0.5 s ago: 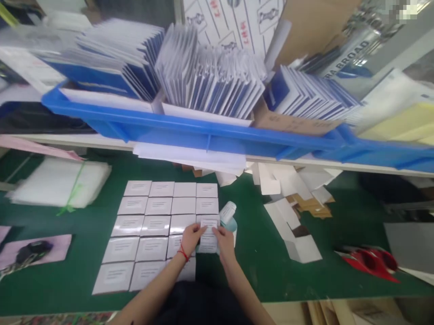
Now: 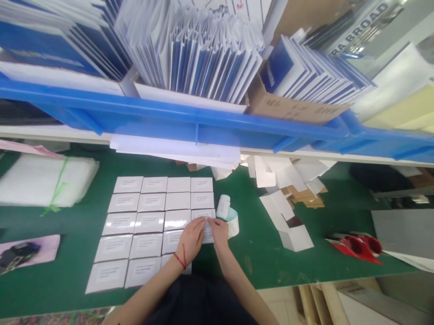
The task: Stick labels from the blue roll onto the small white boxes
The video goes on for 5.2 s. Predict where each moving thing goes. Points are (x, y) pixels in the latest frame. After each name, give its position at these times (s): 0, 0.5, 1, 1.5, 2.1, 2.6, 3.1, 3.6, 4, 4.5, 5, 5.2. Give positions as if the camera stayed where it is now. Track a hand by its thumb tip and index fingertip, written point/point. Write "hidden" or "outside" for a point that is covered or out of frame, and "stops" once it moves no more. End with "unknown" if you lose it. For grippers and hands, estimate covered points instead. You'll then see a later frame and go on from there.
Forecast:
blue label roll strip: (220, 226) (224, 225) (224, 224) (209, 248) (187, 240) (186, 236) (203, 235) (186, 238) (184, 239) (185, 223) stops
left hand: (201, 229)/(207, 221) (199, 232)/(210, 220) (195, 231)/(208, 219) (194, 237)/(195, 234) (173, 228)/(167, 238) (169, 228)/(172, 224) (174, 233)/(185, 221) (162, 234)/(175, 220) (164, 225)/(168, 220) (172, 206)/(169, 213) (169, 201)/(169, 202) (169, 206)/(174, 201)
right hand: (209, 218)/(207, 222) (210, 219)/(206, 222) (209, 219)/(206, 225) (200, 251)/(198, 246) (182, 225)/(181, 227) (183, 220)/(182, 224) (185, 221)/(181, 225) (181, 224)/(181, 232) (177, 239)/(179, 238) (180, 204)/(181, 206) (184, 200)/(184, 203) (184, 200)/(184, 203)

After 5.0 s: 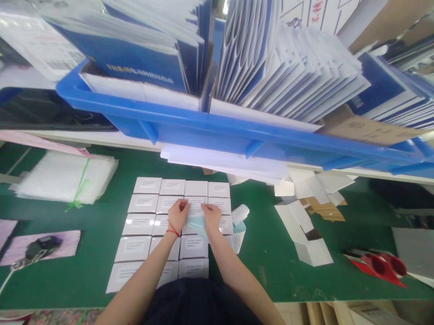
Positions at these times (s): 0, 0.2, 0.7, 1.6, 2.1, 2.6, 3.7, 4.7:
blue label roll strip: (205, 225) (205, 226) (218, 231) (207, 230) (207, 215) (205, 213) (203, 217) (203, 217)
left hand: (188, 204)/(187, 205) (190, 209)/(193, 204) (194, 215)/(204, 205) (187, 207)/(190, 202) (195, 195)/(191, 201) (190, 189)/(189, 190) (192, 199)/(202, 188) (196, 196)/(204, 188)
right hand: (203, 204)/(202, 206) (203, 204)/(201, 207) (204, 205)/(201, 208) (202, 221)/(205, 222) (200, 193)/(200, 196) (202, 188)/(201, 191) stops

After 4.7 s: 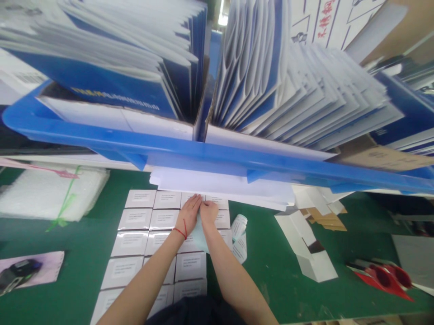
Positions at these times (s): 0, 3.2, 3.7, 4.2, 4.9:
blue label roll strip: (201, 233) hidden hidden outside outside

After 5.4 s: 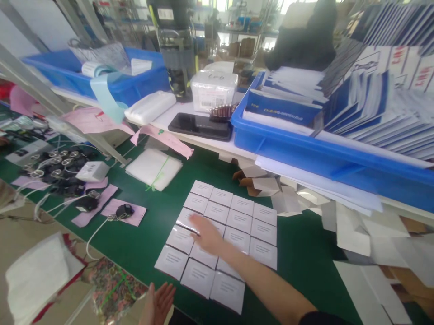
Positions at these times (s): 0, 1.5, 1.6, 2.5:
left hand: (157, 286)/(168, 283) (208, 295)/(209, 294) (208, 295)/(211, 294) (165, 267)/(169, 265)
right hand: (193, 239)/(191, 220) (266, 239)/(263, 220) (266, 287)/(256, 256) (204, 192)/(209, 189)

